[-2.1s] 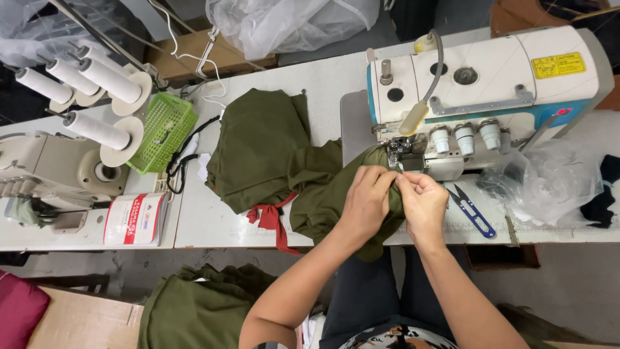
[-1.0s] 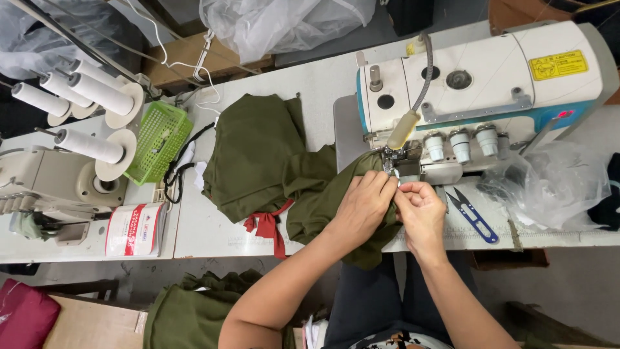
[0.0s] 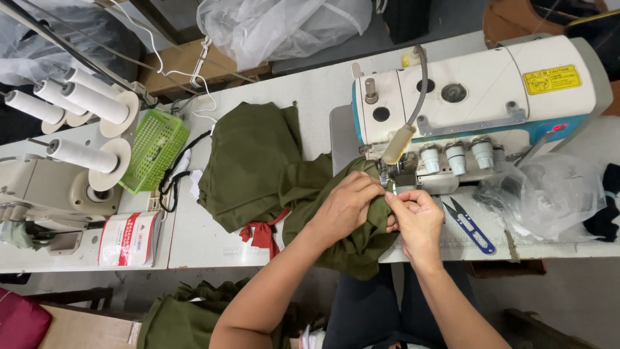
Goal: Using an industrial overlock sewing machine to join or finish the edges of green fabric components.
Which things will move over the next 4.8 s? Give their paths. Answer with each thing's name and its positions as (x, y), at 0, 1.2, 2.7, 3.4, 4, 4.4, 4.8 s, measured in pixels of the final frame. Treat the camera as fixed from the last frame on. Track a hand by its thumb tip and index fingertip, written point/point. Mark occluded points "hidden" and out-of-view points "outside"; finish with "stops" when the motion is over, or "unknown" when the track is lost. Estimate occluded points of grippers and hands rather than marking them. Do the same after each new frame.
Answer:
olive green fabric garment: (329, 211) (338, 215) (343, 223) (340, 216) (356, 225) (334, 215) (341, 217)
left hand: (371, 190)/(381, 196) (298, 201)/(297, 183) (347, 231)/(339, 219) (349, 234)/(351, 237) (361, 269)/(350, 263) (363, 282)/(351, 271) (343, 252)/(365, 254)
right hand: (388, 193)/(398, 197) (379, 230)/(381, 233) (394, 237)/(398, 227) (357, 187)/(352, 185) (363, 218)/(355, 217) (382, 239)/(372, 241) (378, 280)/(361, 271)

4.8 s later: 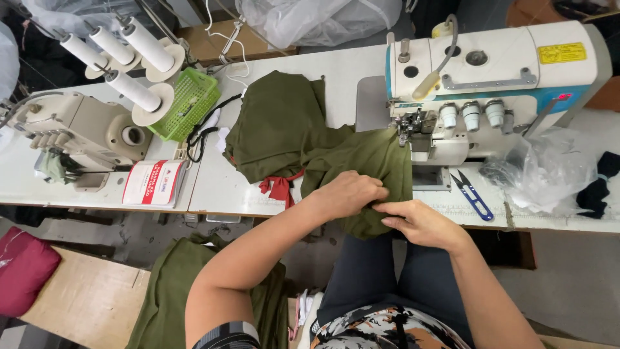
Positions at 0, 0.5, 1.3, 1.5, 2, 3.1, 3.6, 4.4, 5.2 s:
olive green fabric garment: (360, 165) (362, 184) (360, 170) (361, 169) (372, 165) (349, 187) (343, 134) (342, 160) (342, 158)
left hand: (357, 198)/(377, 199) (364, 148)/(365, 161) (372, 229)/(365, 223) (372, 235)/(369, 235) (385, 218)/(372, 222) (346, 147)/(349, 152) (372, 85)/(375, 91) (355, 93)/(355, 100) (354, 88)/(355, 97)
right hand: (387, 220)/(373, 214) (377, 199)/(388, 172) (393, 216)/(386, 219) (394, 233)/(385, 235) (404, 230)/(396, 225) (396, 180)/(402, 169) (321, 163)/(334, 140) (383, 144)/(387, 140) (385, 144)/(386, 139)

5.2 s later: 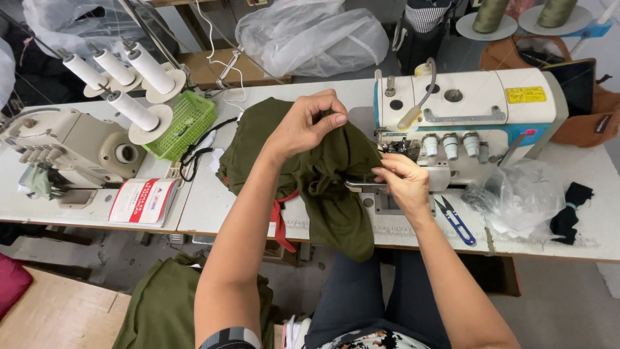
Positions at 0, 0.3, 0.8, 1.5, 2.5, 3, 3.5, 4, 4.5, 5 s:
olive green fabric garment: (335, 179) (337, 179) (352, 201) (336, 180) (342, 196) (350, 165) (349, 178) (346, 177) (341, 174) (339, 169)
left hand: (348, 116)/(348, 124) (351, 114)/(351, 121) (365, 172)/(359, 175) (383, 183)/(375, 186) (371, 128)/(369, 140) (380, 187)/(369, 195) (388, 218)/(382, 224) (378, 210)/(382, 217) (386, 192)/(388, 197) (382, 185)/(379, 177)
right hand: (375, 168)/(376, 163) (381, 167)/(382, 163) (388, 201)/(385, 201) (396, 197)/(386, 198) (385, 169)/(380, 159) (394, 199)/(380, 199) (400, 184)/(390, 183) (393, 190)/(396, 187) (397, 190)/(392, 185) (387, 199)/(385, 191)

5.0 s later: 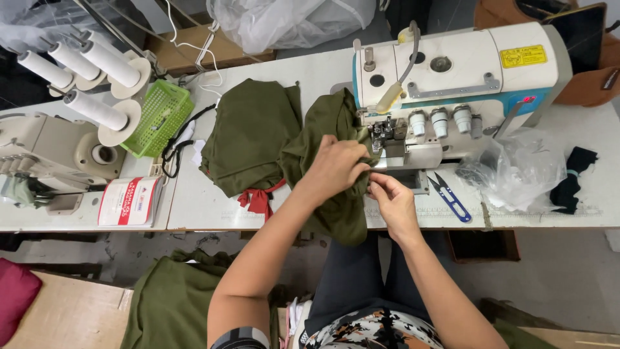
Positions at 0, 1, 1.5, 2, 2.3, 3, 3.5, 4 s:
olive green fabric garment: (320, 155) (323, 158) (325, 163) (326, 167) (329, 168) (322, 160) (316, 161) (323, 169)
left hand: (366, 169)/(362, 161) (370, 151)/(371, 152) (368, 148)/(369, 152) (370, 147)/(371, 152) (369, 147)/(371, 151) (370, 175)/(374, 163) (371, 167)/(375, 157) (291, 109)/(296, 122)
right hand: (373, 183)/(370, 174) (381, 178)/(373, 170) (379, 165)/(378, 157) (390, 163)/(386, 160) (367, 176)/(362, 169) (389, 178)/(387, 166) (391, 183)/(387, 174) (327, 212)/(336, 183)

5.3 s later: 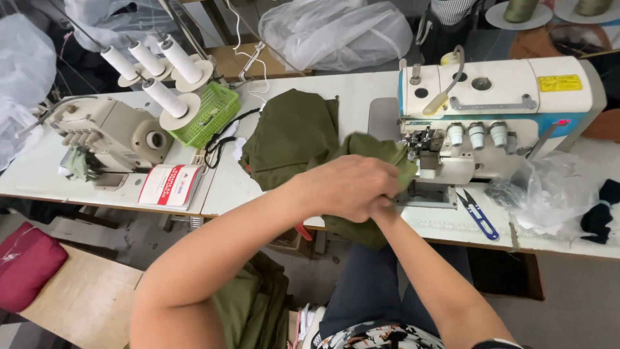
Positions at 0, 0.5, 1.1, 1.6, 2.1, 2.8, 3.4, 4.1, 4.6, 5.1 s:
olive green fabric garment: (366, 174) (349, 185) (351, 186) (353, 184) (354, 183) (355, 181) (369, 194) (370, 194) (365, 191) (370, 183)
left hand: (386, 200)/(380, 201) (345, 138)/(340, 144) (372, 148)/(362, 148) (349, 139)/(345, 140) (344, 147)/(340, 147) (351, 139)/(343, 145) (381, 169)/(372, 170) (400, 161)/(394, 169) (396, 136)/(395, 145) (403, 234)/(397, 241)
right hand: (350, 200)/(351, 193) (397, 184)/(393, 182) (366, 180)/(368, 177) (379, 173)/(381, 166) (397, 170)/(394, 170) (398, 161)/(400, 159) (393, 200)/(394, 199) (410, 191)/(406, 192) (411, 167)/(407, 162) (420, 197)/(423, 187)

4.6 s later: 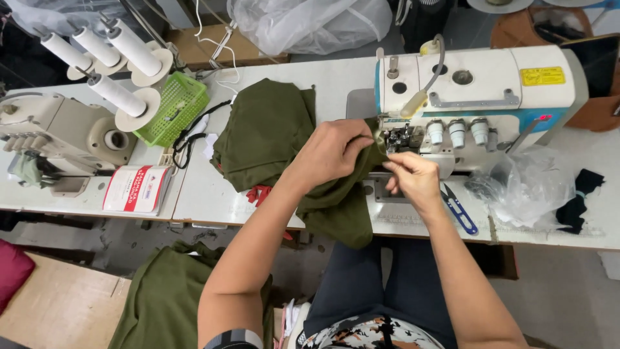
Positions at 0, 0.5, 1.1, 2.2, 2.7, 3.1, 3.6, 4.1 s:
olive green fabric garment: (339, 192) (346, 181) (350, 177) (353, 180) (351, 177) (352, 172) (362, 169) (346, 173)
left hand: (369, 136)/(368, 145) (380, 234)/(374, 241) (391, 230)/(382, 240) (384, 230)/(387, 237) (384, 219)/(390, 223) (387, 204)/(393, 209) (410, 198)/(402, 208) (393, 206)/(390, 212)
right hand: (388, 163)/(384, 158) (398, 193)/(401, 182) (393, 184)/(395, 178) (399, 198)/(396, 187) (394, 195)/(387, 183) (392, 180)/(388, 184) (397, 190)/(394, 181) (395, 182)/(391, 178)

